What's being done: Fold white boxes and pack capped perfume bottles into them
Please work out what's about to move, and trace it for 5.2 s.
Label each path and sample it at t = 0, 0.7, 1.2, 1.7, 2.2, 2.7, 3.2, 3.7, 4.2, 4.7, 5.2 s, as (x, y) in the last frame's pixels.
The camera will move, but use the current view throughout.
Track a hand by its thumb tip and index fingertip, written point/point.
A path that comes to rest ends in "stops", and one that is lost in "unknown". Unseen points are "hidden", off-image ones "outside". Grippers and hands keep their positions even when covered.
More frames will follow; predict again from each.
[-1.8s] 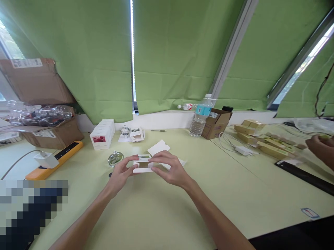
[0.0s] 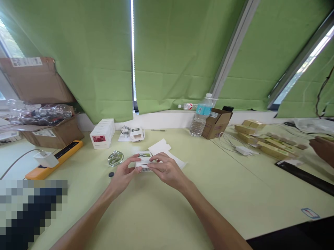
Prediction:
white printed perfume box: (145, 162) (144, 162) (142, 159) (143, 159) (143, 160) (143, 160) (142, 160) (142, 158) (144, 156) (145, 161) (143, 158)
left hand: (142, 167)/(143, 161) (140, 166)/(142, 160) (138, 163)/(140, 158) (137, 163)/(140, 158) (137, 163)/(140, 158) (138, 163)/(140, 159) (136, 160)/(139, 159) (136, 162)/(139, 154) (140, 166)/(137, 152) (142, 168)/(142, 159) (142, 169)/(140, 165)
right hand: (152, 168)/(147, 168) (151, 167)/(147, 163) (153, 162)/(149, 156) (153, 161)/(149, 156) (153, 162)/(149, 157) (154, 162)/(149, 158) (153, 162)/(149, 159) (153, 161)/(152, 152) (152, 164)/(148, 159) (153, 163)/(148, 161) (149, 168)/(145, 162)

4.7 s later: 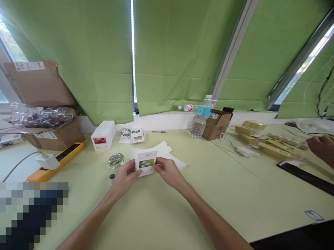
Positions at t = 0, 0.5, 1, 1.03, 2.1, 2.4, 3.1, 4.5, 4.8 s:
white printed perfume box: (146, 163) (144, 160) (145, 160) (146, 160) (143, 154) (142, 152) (139, 150) stops
plain white cardboard insert: (166, 153) (166, 153) (166, 153) (166, 153) (166, 153) (166, 153) (166, 153) (166, 158) (169, 160)
left hand: (143, 170)/(143, 161) (142, 171)/(141, 166) (142, 174)/(145, 171) (142, 174)/(145, 171) (143, 175)/(142, 161) (143, 174)/(139, 158) (141, 172)/(135, 156) (139, 170)/(140, 167) (139, 170)/(140, 168)
right hand: (154, 165)/(149, 162) (150, 170)/(146, 164) (148, 172)/(147, 167) (148, 172)/(148, 167) (152, 163)/(147, 156) (149, 165)/(146, 153) (144, 168)/(145, 153) (179, 162)/(182, 162) (185, 161)/(182, 160)

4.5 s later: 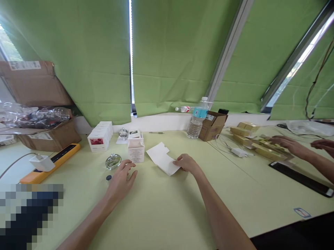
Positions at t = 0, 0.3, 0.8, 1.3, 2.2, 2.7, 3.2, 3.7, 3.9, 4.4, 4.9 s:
plain white cardboard insert: (163, 159) (166, 161) (169, 180) (155, 185) (149, 186) (146, 187) (145, 187) (150, 186) (153, 188) (149, 185) (149, 186)
left hand: (136, 171)/(137, 168) (136, 171)/(137, 169) (136, 171)/(137, 170) (138, 171)/(134, 163) (135, 166)/(136, 171) (135, 166)/(135, 173) (136, 164)/(136, 173) (135, 164)/(143, 168) (143, 175)/(146, 172) (142, 179)/(143, 174) (143, 182)/(143, 176)
right hand: (175, 162)/(178, 162) (181, 162)/(179, 161) (184, 171)/(180, 171) (167, 171)/(165, 172) (165, 172)/(172, 181) (163, 176)/(168, 183) (159, 177)/(166, 183) (159, 177)/(166, 183) (159, 177)/(165, 183) (160, 180)/(161, 186) (160, 183)/(159, 186)

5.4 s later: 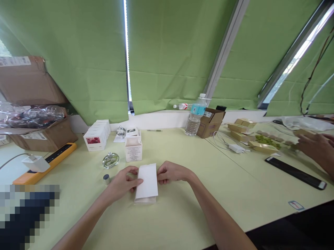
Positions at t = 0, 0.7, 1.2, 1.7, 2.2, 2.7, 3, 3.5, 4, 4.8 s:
left hand: (142, 179)/(141, 174) (142, 176)/(138, 169) (142, 175)/(140, 170) (139, 168)/(139, 169) (137, 172)/(140, 168) (130, 174)/(139, 170) (133, 174)/(141, 172) (139, 174)/(143, 174) (139, 175)/(139, 171) (140, 177)/(142, 172)
right hand: (158, 181)/(159, 185) (157, 181)/(160, 186) (155, 173)/(151, 154) (153, 165)/(151, 164) (153, 164)/(152, 165) (155, 164)/(156, 172) (155, 172)/(152, 167) (155, 172)/(153, 167) (158, 164)/(164, 178) (156, 180)/(151, 168)

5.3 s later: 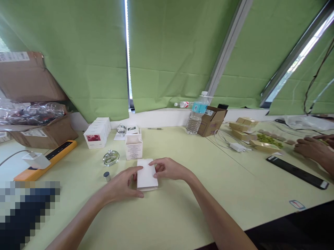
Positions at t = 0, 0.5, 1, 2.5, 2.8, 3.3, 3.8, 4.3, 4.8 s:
plain white cardboard insert: (147, 174) (147, 174) (147, 174) (146, 171) (144, 171) (144, 167) (146, 168) (147, 164) (139, 164)
left hand: (144, 195)/(143, 169) (143, 187)/(144, 169) (143, 187)/(144, 170) (138, 172)/(137, 172) (139, 172)/(139, 174) (139, 169)/(137, 161) (139, 170)/(140, 163) (132, 160)/(131, 154) (128, 155)/(131, 154)
right hand: (156, 178)/(150, 166) (156, 178)/(150, 167) (155, 176)/(152, 165) (155, 172)/(156, 174) (153, 173)/(157, 177) (152, 167)/(154, 168) (151, 169)/(149, 166) (152, 162)/(150, 161) (144, 161)/(140, 152)

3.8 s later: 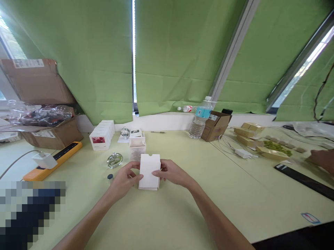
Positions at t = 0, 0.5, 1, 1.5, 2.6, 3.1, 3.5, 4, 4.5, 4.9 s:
white printed perfume box: (137, 149) (137, 149) (137, 146) (136, 156) (147, 175) (151, 180) (154, 182) stops
plain white cardboard insert: (150, 172) (151, 168) (143, 167) (148, 168) (163, 150) (162, 149) (161, 151) (163, 151) (164, 150) (160, 152)
left hand: (143, 174)/(144, 166) (136, 163)/(135, 158) (132, 158)/(135, 157) (136, 163)/(132, 154) (141, 170)/(139, 153) (145, 177)/(147, 161) (147, 180)/(148, 166) (147, 180)/(149, 167) (147, 180)/(145, 164) (146, 179)/(144, 166)
right hand: (155, 174)/(152, 170) (156, 166)/(154, 165) (148, 165)/(144, 156) (153, 164)/(150, 162) (168, 150)/(165, 152) (167, 152)/(166, 152) (167, 153)/(167, 153) (167, 154)/(167, 154) (169, 152)/(170, 154) (166, 155)/(165, 155)

